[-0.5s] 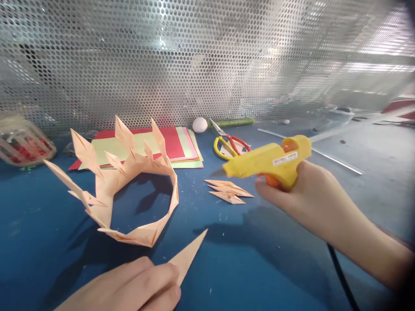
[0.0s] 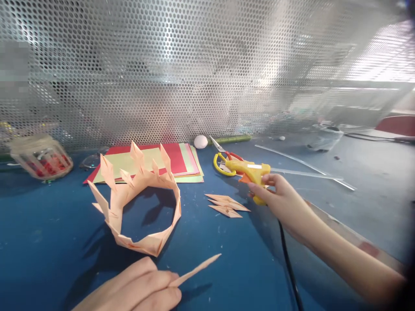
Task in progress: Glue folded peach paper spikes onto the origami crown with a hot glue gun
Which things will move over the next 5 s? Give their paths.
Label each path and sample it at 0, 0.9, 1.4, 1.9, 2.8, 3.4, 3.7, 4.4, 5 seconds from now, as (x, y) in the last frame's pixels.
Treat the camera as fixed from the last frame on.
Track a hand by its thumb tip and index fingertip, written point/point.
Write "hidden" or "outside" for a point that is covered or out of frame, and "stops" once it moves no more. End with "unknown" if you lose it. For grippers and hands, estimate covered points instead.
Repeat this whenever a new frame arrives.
yellow hot glue gun: (254, 175) (259, 186) stops
folded peach paper spike: hidden (126, 207) (137, 219) (138, 218) (143, 225) (145, 221) (147, 226) (147, 224) (146, 222)
peach origami crown: (141, 206) (141, 206) (151, 212) (149, 213) (148, 212) stops
right hand: (248, 181)/(259, 182) (219, 238)/(200, 240) (162, 246)/(157, 238) (154, 239)/(155, 249) (153, 238)/(157, 247) (156, 237)/(157, 243) (160, 235)/(160, 242) (160, 239)/(158, 242) (160, 242)/(157, 247)

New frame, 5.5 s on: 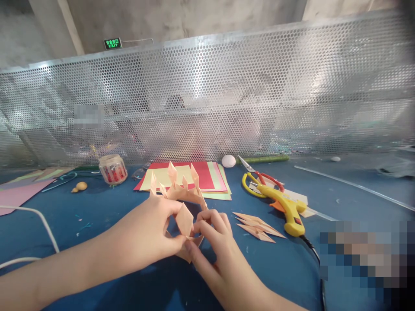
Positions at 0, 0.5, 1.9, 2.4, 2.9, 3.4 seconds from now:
folded peach paper spike: (184, 220) (184, 220) (184, 222) (184, 222) (180, 223) (173, 216)
left hand: (184, 237)/(185, 243) (186, 238)/(184, 244) (188, 239)/(180, 248) (183, 245)/(182, 250) (180, 240)/(179, 253) (168, 224)/(178, 231)
right hand: (192, 241)/(188, 243) (192, 239)/(188, 244) (192, 242)/(191, 250) (194, 241)/(192, 251) (186, 242)/(186, 250) (196, 239)/(190, 226)

